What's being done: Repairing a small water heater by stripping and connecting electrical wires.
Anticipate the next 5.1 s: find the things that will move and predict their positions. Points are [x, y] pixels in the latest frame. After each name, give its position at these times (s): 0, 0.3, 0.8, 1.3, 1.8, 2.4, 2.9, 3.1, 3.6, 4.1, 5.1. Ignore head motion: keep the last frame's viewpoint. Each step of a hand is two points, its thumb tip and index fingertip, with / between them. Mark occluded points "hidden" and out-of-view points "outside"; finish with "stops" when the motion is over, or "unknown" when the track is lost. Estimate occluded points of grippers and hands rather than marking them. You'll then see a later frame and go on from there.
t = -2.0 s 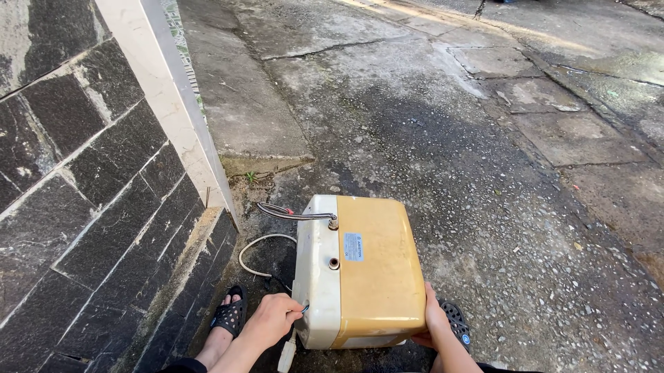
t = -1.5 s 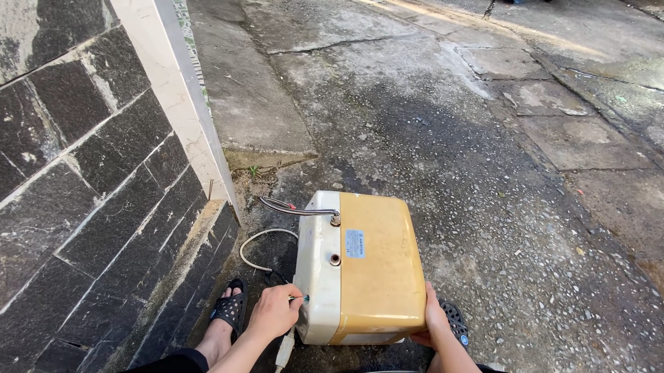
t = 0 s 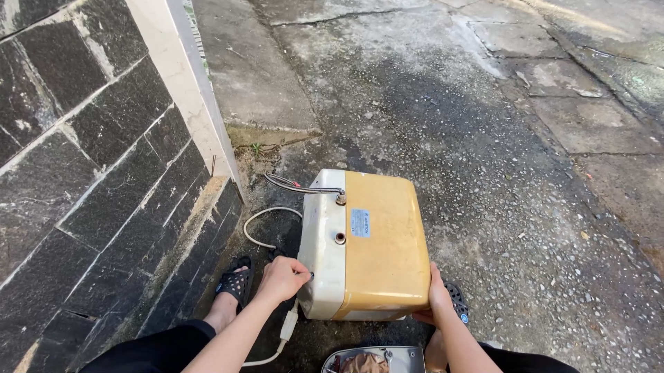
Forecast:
white power cord with green and blue wire ends: [307, 276] [307, 278] [309, 280] [306, 278] [306, 277] [308, 278] [305, 275] [307, 277] [305, 275] [288, 263] [279, 267]
left hand: [305, 278]/[305, 277] [308, 282]/[308, 281] [305, 283]/[306, 281] [303, 281]/[307, 279] [306, 279]/[307, 281] [307, 276]/[304, 284] [303, 282]/[305, 276] [302, 279]/[306, 278] [303, 276]/[305, 279] [271, 260]/[276, 266] [259, 268]/[271, 266]
right hand: [434, 262]/[415, 289] [436, 263]/[418, 288] [435, 267]/[433, 292] [435, 267]/[431, 289] [434, 266]/[434, 292] [434, 266]/[432, 291] [436, 268]/[422, 283] [436, 268]/[421, 283] [432, 267]/[429, 294] [434, 266]/[431, 283] [435, 266]/[434, 290]

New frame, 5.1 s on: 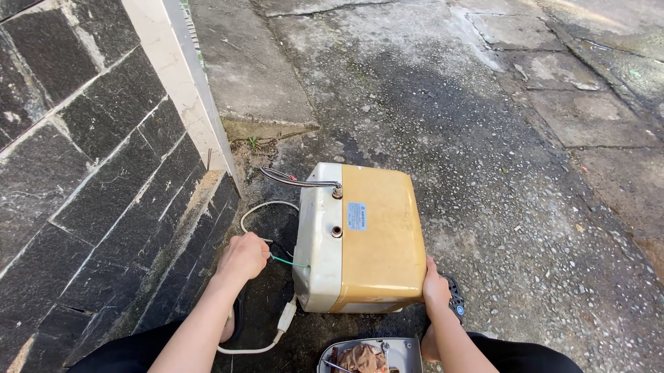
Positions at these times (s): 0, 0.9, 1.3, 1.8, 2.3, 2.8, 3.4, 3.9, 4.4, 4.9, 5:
white power cord with green and blue wire ends: [276, 258] [280, 270] [287, 265] [291, 267] [301, 277] [306, 270] stops
left hand: [256, 259]/[268, 258] [267, 269]/[267, 280] [277, 272]/[281, 276] [283, 261]/[284, 278] [299, 273]/[302, 286] [307, 269]/[302, 273] [304, 269]/[305, 273] [297, 267]/[294, 288] [302, 272]/[303, 269] [302, 279]/[305, 272] [300, 280]/[306, 273]

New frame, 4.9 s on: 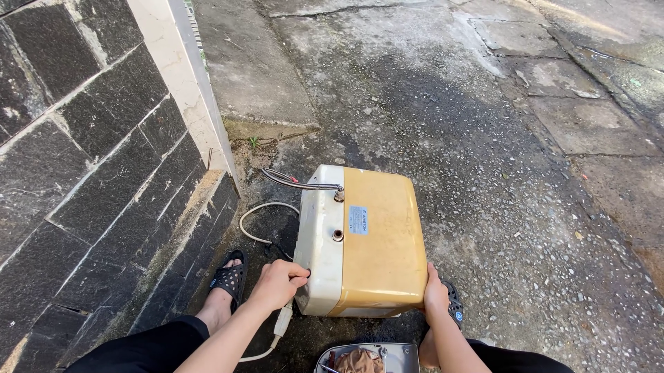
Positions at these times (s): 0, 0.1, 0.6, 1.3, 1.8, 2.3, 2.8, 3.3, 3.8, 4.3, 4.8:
white power cord with green and blue wire ends: [305, 275] [305, 276] [306, 277] [303, 278] [305, 275] [306, 273] [309, 276] [307, 273] [297, 274] [281, 231] [339, 259]
left hand: [301, 281]/[304, 274] [299, 281]/[305, 274] [298, 278]/[308, 273] [296, 285]/[305, 272] [305, 281]/[304, 270] [297, 282]/[299, 269] [302, 282]/[310, 272] [302, 275]/[303, 276] [292, 272]/[287, 275] [263, 239]/[275, 238] [332, 265]/[330, 264]
right hand: [433, 265]/[426, 285] [432, 264]/[426, 285] [433, 264]/[426, 286] [433, 266]/[424, 282] [434, 265]/[424, 283] [433, 263]/[418, 284] [434, 263]/[417, 290] [435, 262]/[418, 287] [430, 260]/[428, 283] [298, 259]/[311, 203] [352, 267]/[351, 260]

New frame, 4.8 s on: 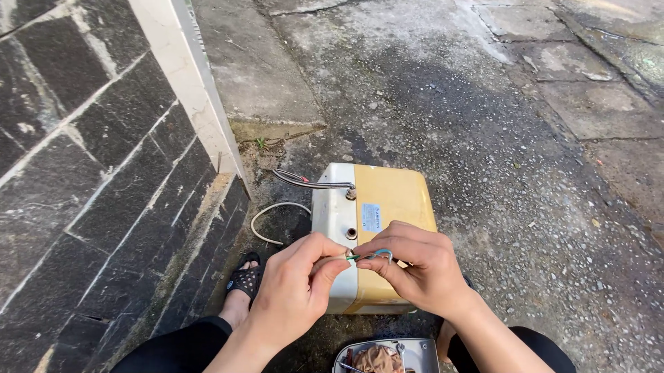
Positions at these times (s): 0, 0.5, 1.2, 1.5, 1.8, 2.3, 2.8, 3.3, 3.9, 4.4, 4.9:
white power cord with green and blue wire ends: [349, 257] [370, 251] [372, 246] [366, 246] [365, 232] [352, 245] [343, 253] [346, 259] [350, 254] [369, 259] [362, 248]
left hand: [342, 263]/[340, 262] [363, 259]/[368, 241] [369, 254]/[369, 254] [367, 255]/[366, 249] [360, 242]/[358, 252] [339, 245]/[331, 269] [336, 246]/[326, 262] [345, 252]/[332, 268] [361, 263]/[360, 250] [366, 259]/[364, 248] [356, 249]/[356, 244]
right hand: [362, 265]/[360, 257] [385, 249]/[381, 253] [378, 240]/[394, 219] [374, 241]/[381, 209] [367, 241]/[379, 216] [365, 254]/[359, 244] [358, 275]/[350, 245] [357, 264]/[363, 257] [370, 251]/[372, 250] [372, 247]/[375, 249] [360, 276]/[360, 244]

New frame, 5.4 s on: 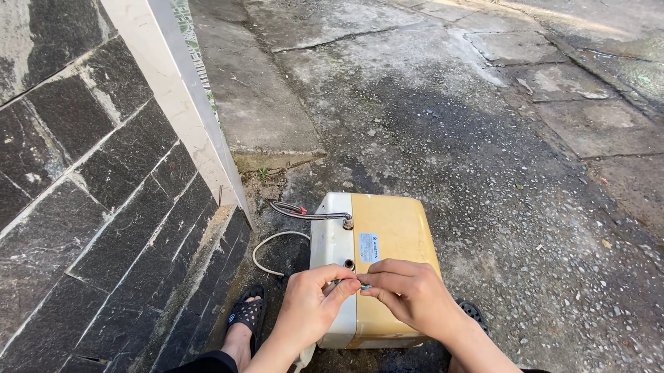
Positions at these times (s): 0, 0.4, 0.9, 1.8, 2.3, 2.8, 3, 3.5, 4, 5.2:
white power cord with green and blue wire ends: [359, 284] [352, 279] [373, 289] [354, 270] [357, 280] [367, 276] [363, 274] [358, 282] [357, 282] [357, 270]
left hand: [354, 286]/[354, 285] [357, 286]/[350, 276] [353, 294]/[370, 283] [347, 275]/[350, 271] [356, 285]/[357, 280] [356, 284]/[369, 269] [357, 280]/[364, 267] [351, 279]/[359, 278] [355, 273]/[364, 275] [358, 273]/[361, 268]
right hand: [369, 293]/[365, 285] [368, 283]/[365, 287] [374, 270]/[374, 293] [368, 281]/[364, 268] [373, 285]/[372, 282] [367, 283]/[362, 284] [367, 278]/[359, 281] [365, 278]/[366, 294] [366, 288]/[366, 276] [362, 272]/[360, 274]

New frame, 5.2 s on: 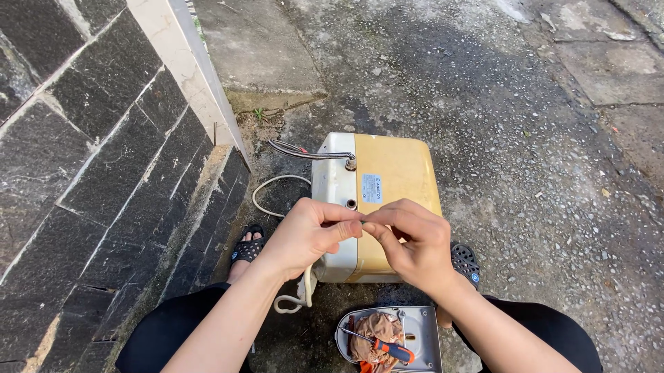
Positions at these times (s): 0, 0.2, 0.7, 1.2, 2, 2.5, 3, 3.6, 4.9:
white power cord with green and blue wire ends: [360, 221] [355, 219] [266, 212] [218, 249] [216, 260] [234, 260] [234, 257] [248, 255] [302, 244]
left hand: [362, 223]/[364, 219] [350, 221]/[354, 219] [252, 213]/[260, 213] [200, 257]/[207, 256] [200, 264]/[202, 268] [221, 267]/[223, 268] [217, 264]/[222, 263] [234, 257]/[238, 256] [294, 249]/[296, 249]
right hand: [366, 222]/[364, 224] [361, 221]/[357, 222] [357, 254]/[353, 252] [301, 239]/[301, 243] [292, 254]/[290, 251] [280, 250]/[273, 247] [284, 252]/[277, 250] [293, 249]/[282, 251] [443, 228]/[464, 225]

